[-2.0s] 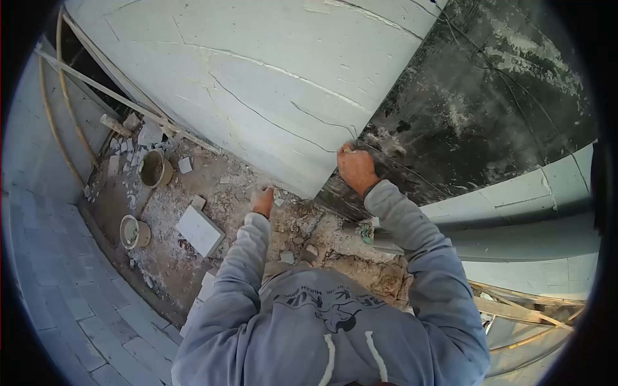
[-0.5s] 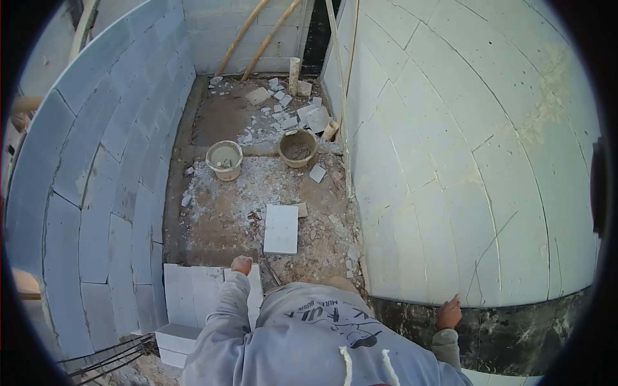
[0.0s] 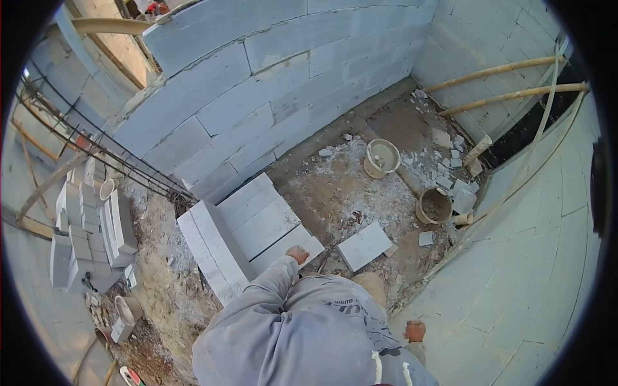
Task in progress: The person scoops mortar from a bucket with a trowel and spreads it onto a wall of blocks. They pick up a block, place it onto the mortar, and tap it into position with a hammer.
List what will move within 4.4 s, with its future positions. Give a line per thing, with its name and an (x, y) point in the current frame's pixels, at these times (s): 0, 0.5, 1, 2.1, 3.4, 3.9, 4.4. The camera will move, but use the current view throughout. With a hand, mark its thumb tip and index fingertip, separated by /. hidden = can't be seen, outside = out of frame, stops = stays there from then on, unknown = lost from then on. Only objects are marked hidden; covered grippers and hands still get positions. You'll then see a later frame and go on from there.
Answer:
mortar trowel with wooden handle: (378, 160) (378, 160) (378, 160) (378, 160) (389, 149) (389, 159) (391, 158)
left hand: (308, 254)/(303, 255) (322, 264)/(318, 266) (314, 262)/(310, 264) (269, 202)/(270, 209) (347, 144)/(346, 150) (351, 140)/(349, 146) (353, 142)/(351, 145)
right hand: (409, 321)/(409, 325) (439, 278)/(438, 280) (433, 264)/(433, 269) (376, 125)/(379, 129) (387, 152)/(389, 157) (395, 165)/(397, 167) (398, 166)/(399, 169)

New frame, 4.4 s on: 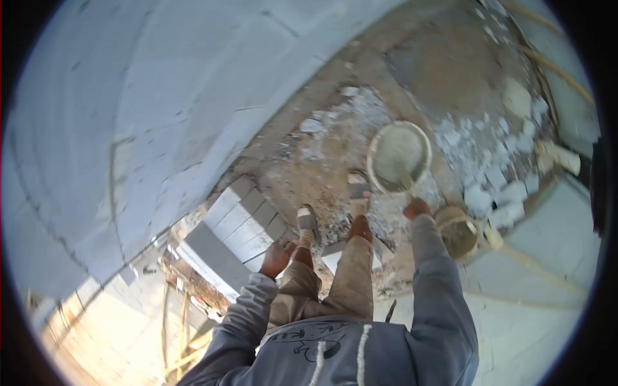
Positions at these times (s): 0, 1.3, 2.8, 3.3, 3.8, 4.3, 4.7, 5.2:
mortar trowel with wooden handle: (406, 181) (93, 273) (94, 267) (86, 250) (61, 227) (73, 233) (41, 211) hidden
left hand: (295, 246)/(295, 243) (194, 280)/(200, 278) (210, 281)/(218, 280) (192, 273)/(198, 271) (208, 279)/(216, 280) (203, 264)/(209, 264) (208, 274)/(213, 273) (200, 249)/(208, 247)
right hand: (408, 208)/(411, 208) (105, 277)/(99, 266) (106, 268)/(97, 257) (101, 257)/(92, 242) (72, 234)/(59, 224) (79, 234)/(71, 220) (51, 223)/(40, 207) (38, 285)/(26, 271)

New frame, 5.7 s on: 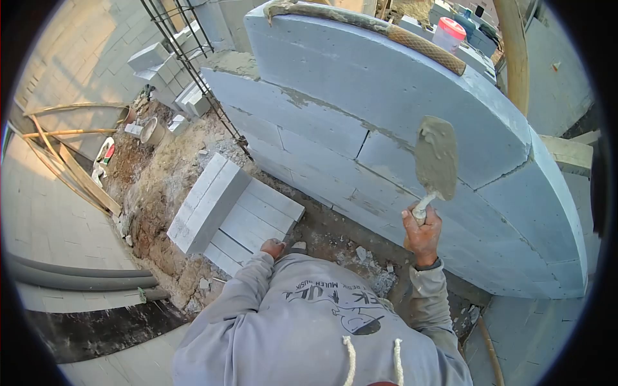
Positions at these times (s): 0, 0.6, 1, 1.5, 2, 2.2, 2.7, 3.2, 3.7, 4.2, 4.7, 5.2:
mortar trowel with wooden handle: (435, 178) (256, 109) (233, 73) (250, 152) (220, 93) (212, 76) (220, 110) (229, 147) (209, 112) (200, 78) (221, 79) (254, 159)
left hand: (285, 244)/(280, 246) (250, 250)/(250, 255) (234, 247)/(236, 253) (227, 241)/(229, 248) (230, 253)/(233, 257) (226, 262)/(228, 267) (229, 257)/(232, 263) (231, 244)/(234, 250) (232, 240)/(235, 247) (231, 246)/(234, 249) (237, 264)/(240, 267) (238, 216)/(239, 222)
right hand: (406, 211)/(412, 212) (253, 143)/(262, 146) (224, 89)/(226, 98) (245, 171)/(251, 175) (213, 116)/(221, 112) (208, 95)/(217, 90) (221, 127)/(228, 121) (239, 164)/(244, 155) (208, 134)/(221, 132) (198, 91)/(205, 91) (216, 91)/(233, 94) (257, 182)/(269, 176)

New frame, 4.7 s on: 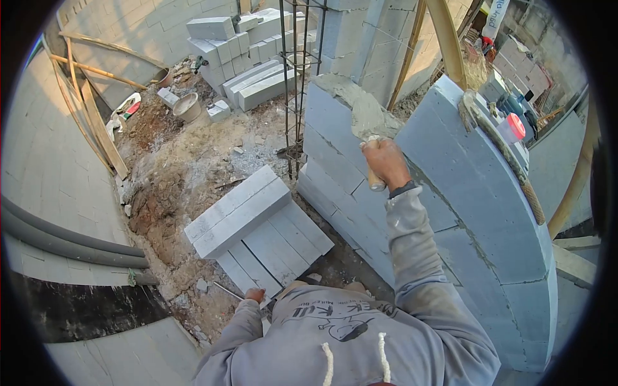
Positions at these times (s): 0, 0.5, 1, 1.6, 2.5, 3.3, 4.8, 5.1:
mortar trowel with wooden handle: (370, 129) (358, 219) (391, 334) (367, 365) (378, 375) (366, 360) (413, 362) (416, 307)
left hand: (264, 289)/(265, 291) (289, 249)/(287, 253) (299, 272)/(293, 273) (361, 344)/(357, 340) (371, 338)/(365, 335) (333, 329)/(326, 328) (373, 326)/(367, 320) (341, 278)/(335, 272)
right hand: (364, 143)/(373, 151) (360, 245)/(367, 239) (379, 347)/(381, 346) (361, 369)/(360, 370) (366, 384)/(367, 385) (359, 363)/(359, 363) (400, 377)/(403, 377) (407, 330)/(412, 329)

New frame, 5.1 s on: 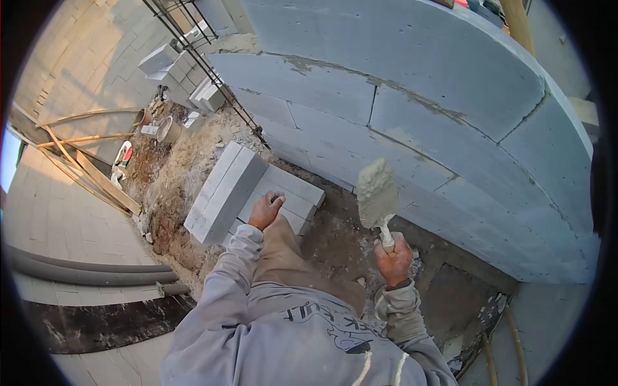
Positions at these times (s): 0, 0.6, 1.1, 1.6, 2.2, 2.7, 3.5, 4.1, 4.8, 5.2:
mortar trowel with wooden handle: (380, 207) (215, 61) (224, 30) (211, 18) (191, 35) (235, 25) (239, 27) (233, 22) (227, 20) (229, 18)
left hand: (283, 199)/(280, 197) (165, 148)/(169, 151) (170, 138)/(174, 142) (180, 139)/(184, 143) (184, 142)/(187, 147) (175, 149)/(178, 153) (174, 148)/(177, 153) (173, 152)/(176, 156) (172, 151)/(174, 155) (169, 158)/(172, 162)
right hand: (379, 243)/(388, 241) (197, 91)/(205, 94) (206, 54)/(213, 59) (196, 37)/(201, 42) (169, 59)/(178, 59) (233, 43)/(240, 34) (235, 45)/(247, 33) (231, 31)/(240, 26) (227, 23)/(232, 22) (228, 24)/(232, 20)

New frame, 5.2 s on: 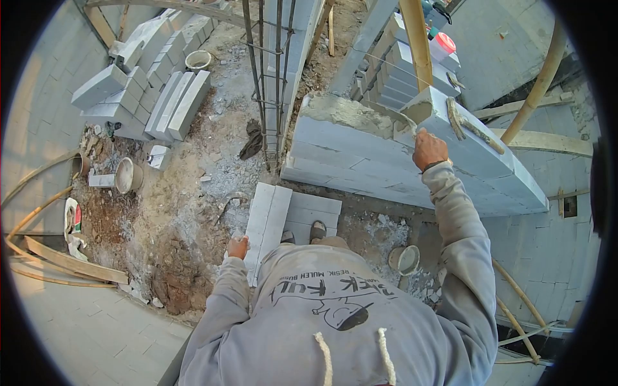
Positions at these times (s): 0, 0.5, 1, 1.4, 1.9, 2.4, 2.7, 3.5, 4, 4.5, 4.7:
mortar trowel with wooden handle: (399, 117) (395, 118) (396, 108) (393, 147) (431, 144) (422, 231) (408, 272) (422, 275) hidden hidden hidden
left hand: (247, 237)/(247, 239) (254, 232)/(254, 234) (251, 233)/(253, 235) (250, 233)/(251, 236) (261, 225)/(261, 228) (266, 230)/(263, 234) (276, 218)/(275, 219) (355, 253)/(349, 253) (345, 304)/(340, 305) (393, 329)/(394, 330) (390, 331)/(390, 331)
right hand: (421, 142)/(421, 137) (416, 136)/(418, 134) (422, 131)/(426, 127) (400, 165)/(398, 171) (440, 168)/(430, 173) (419, 246)/(418, 248) (403, 275)/(401, 280) (424, 277)/(424, 276) (429, 239)/(431, 239) (397, 220)/(398, 220) (381, 246)/(382, 246)

